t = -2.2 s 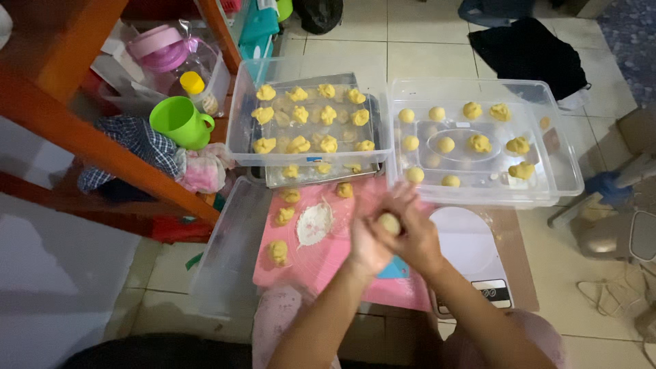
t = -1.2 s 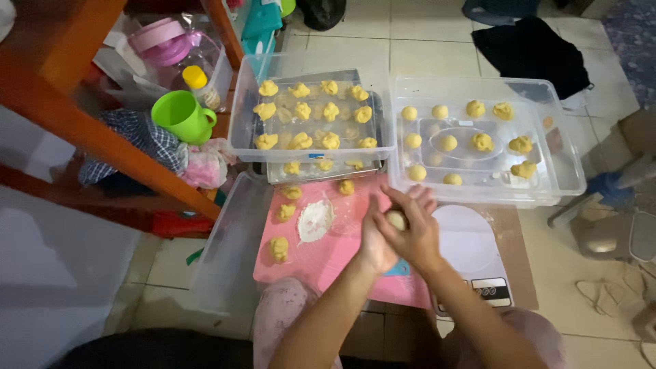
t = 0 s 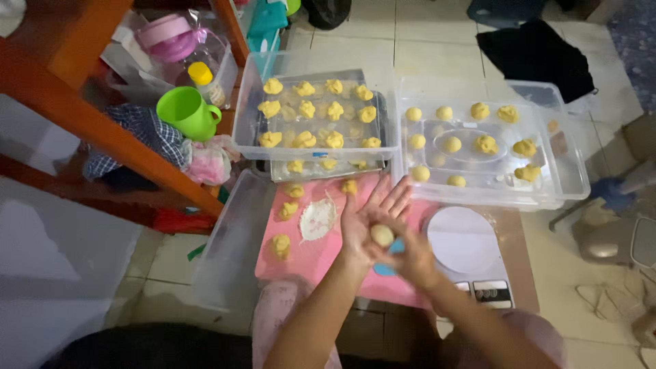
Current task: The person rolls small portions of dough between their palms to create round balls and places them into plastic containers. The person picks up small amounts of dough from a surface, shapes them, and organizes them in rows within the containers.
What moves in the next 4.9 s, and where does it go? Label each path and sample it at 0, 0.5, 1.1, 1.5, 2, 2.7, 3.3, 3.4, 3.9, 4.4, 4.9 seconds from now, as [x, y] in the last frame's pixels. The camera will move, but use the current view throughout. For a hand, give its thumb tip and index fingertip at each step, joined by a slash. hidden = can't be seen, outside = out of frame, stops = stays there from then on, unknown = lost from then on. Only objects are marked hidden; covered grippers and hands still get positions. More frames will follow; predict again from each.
yellow dough ball: [382, 235] [388, 220] [388, 215] [375, 232] [392, 216] [372, 221] [402, 207] [404, 206] [406, 208] [413, 204] [405, 214]
left hand: [351, 186]/[397, 176] [362, 188]/[413, 178] [355, 188]/[402, 173] [348, 184]/[390, 169] [366, 180]/[405, 182] [339, 179]/[389, 164] [376, 186]/[397, 189] [390, 190]/[407, 197] [393, 193]/[409, 201] [407, 198]/[416, 193] [399, 195]/[411, 199]
right hand: [365, 235]/[378, 209] [360, 236]/[375, 206] [357, 222]/[375, 187] [353, 230]/[364, 198] [365, 231]/[375, 203] [405, 215]/[426, 180] [398, 219]/[401, 192] [400, 218]/[404, 186] [414, 201]/[408, 189] [416, 203]/[416, 186] [415, 204]/[412, 195]

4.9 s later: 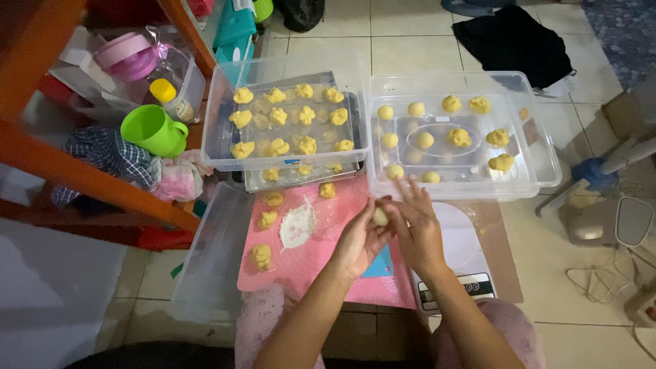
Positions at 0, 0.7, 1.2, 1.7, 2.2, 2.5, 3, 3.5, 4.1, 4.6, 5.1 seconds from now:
yellow dough ball: [379, 216] [378, 216] [381, 211] [376, 204] [378, 207] [381, 206] [383, 207] [386, 205] [384, 213] [383, 197] [377, 195]
left hand: [373, 198]/[386, 200] [371, 195]/[387, 206] [374, 197]/[386, 187] [368, 193]/[382, 188] [368, 191]/[383, 182] [373, 193]/[385, 188] [371, 196]/[385, 188] [376, 196]/[390, 187] [373, 194]/[391, 197] [365, 193]/[383, 193] [369, 190]/[378, 188]
right hand: [387, 205]/[384, 197] [384, 208]/[382, 204] [382, 206]/[388, 199] [391, 201]/[392, 190] [384, 207]/[388, 203] [395, 205]/[397, 195] [387, 204]/[385, 188] [405, 196]/[396, 183] [386, 202]/[383, 198] [383, 213]/[387, 182] [386, 210]/[399, 187]

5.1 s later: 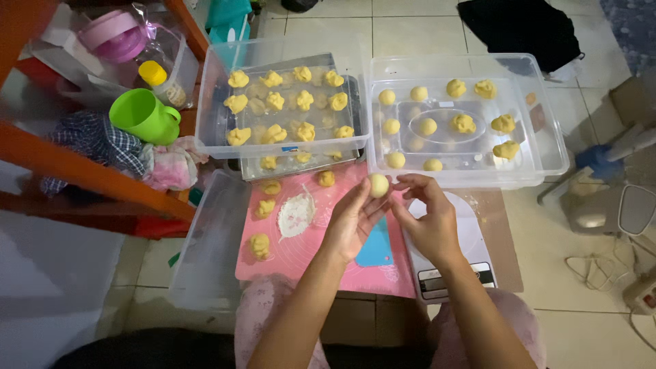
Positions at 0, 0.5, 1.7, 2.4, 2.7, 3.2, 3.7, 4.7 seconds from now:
yellow dough ball: [377, 186] [384, 190] [278, 210] [285, 213] [387, 159] [466, 168] stops
left hand: [369, 181]/[379, 178] [377, 183]/[385, 180] [392, 205]/[370, 183] [393, 214]/[384, 193] [366, 200]/[366, 185] [364, 198]/[369, 186] [369, 201]/[374, 189] [334, 197]/[361, 183]
right hand: [387, 201]/[400, 178] [395, 197]/[397, 192] [305, 213]/[303, 203] [342, 196]/[339, 183] [412, 163]/[411, 149] [464, 166]/[466, 161] [452, 134]/[452, 119] [356, 232]/[350, 221]

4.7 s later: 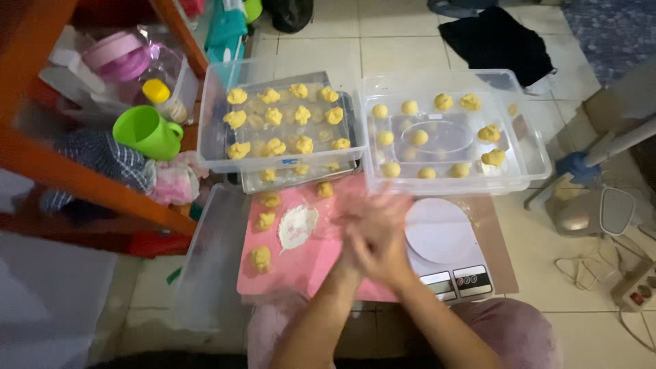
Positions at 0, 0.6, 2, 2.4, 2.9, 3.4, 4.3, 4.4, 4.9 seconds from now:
yellow dough ball: hidden hidden hidden hidden [371, 238] [369, 246] [381, 227] [364, 246] [378, 224]
left hand: [336, 198]/[360, 184] [340, 195]/[378, 182] [343, 196]/[390, 192] [353, 200]/[398, 195] [336, 197]/[388, 189] [342, 196]/[391, 187] [349, 198]/[399, 188] [342, 196]/[392, 184] [353, 198]/[397, 186]
right hand: [358, 229]/[352, 219] [347, 226]/[343, 214] [358, 242]/[360, 236] [350, 245]/[359, 232] [358, 237]/[367, 213] [354, 225]/[389, 202] [357, 231]/[363, 208] [351, 242]/[359, 217] [353, 234]/[362, 205]

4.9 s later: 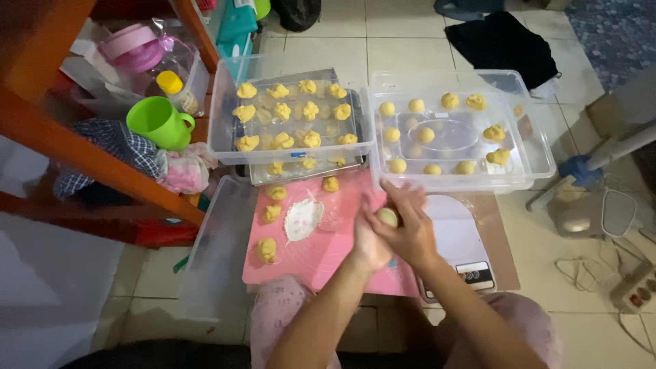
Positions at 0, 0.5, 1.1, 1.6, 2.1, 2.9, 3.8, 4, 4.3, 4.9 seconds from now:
yellow dough ball: [386, 217] [377, 238] [376, 235] [387, 221] [379, 229] [379, 217] [382, 214] [374, 233] stops
left hand: [361, 192]/[405, 182] [354, 177]/[396, 181] [356, 184]/[397, 175] [362, 191]/[411, 183] [347, 190]/[390, 183] [358, 190]/[404, 180] [347, 190]/[389, 173] [344, 189]/[388, 173] [340, 191]/[385, 174] [343, 187]/[396, 172]
right hand: [361, 227]/[372, 198] [361, 233]/[373, 209] [360, 232]/[371, 206] [353, 240]/[370, 213] [356, 234]/[384, 189] [350, 231]/[367, 196] [353, 224]/[380, 190] [356, 233]/[377, 200] [353, 235]/[377, 202] [351, 235]/[363, 204]

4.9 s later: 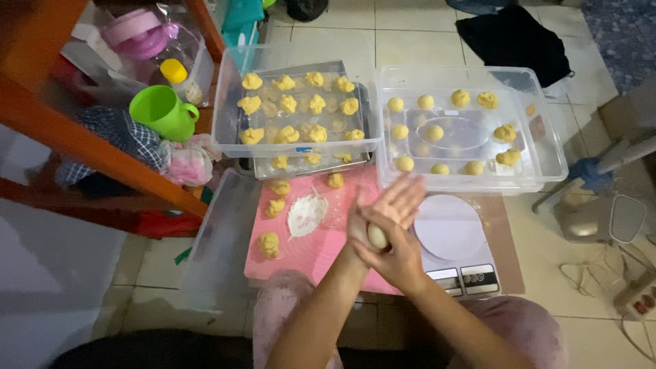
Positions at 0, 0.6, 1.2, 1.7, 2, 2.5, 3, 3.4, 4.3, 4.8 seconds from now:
yellow dough ball: [377, 236] [382, 232] [389, 223] [387, 221] [380, 228] [379, 228] [388, 220] [382, 223] [389, 216] [378, 232]
left hand: [351, 184]/[405, 171] [348, 184]/[398, 167] [353, 186]/[406, 173] [362, 187]/[404, 174] [346, 185]/[386, 166] [348, 177]/[393, 171] [352, 183]/[402, 169] [366, 192]/[406, 178] [352, 186]/[396, 174] [344, 177]/[389, 169]
right hand: [357, 234]/[371, 203] [364, 227]/[389, 195] [360, 227]/[377, 197] [360, 237]/[373, 211] [361, 233]/[377, 204] [370, 221]/[378, 197] [362, 227]/[374, 193] [354, 237]/[365, 205] [360, 214]/[387, 186] [361, 233]/[376, 203]

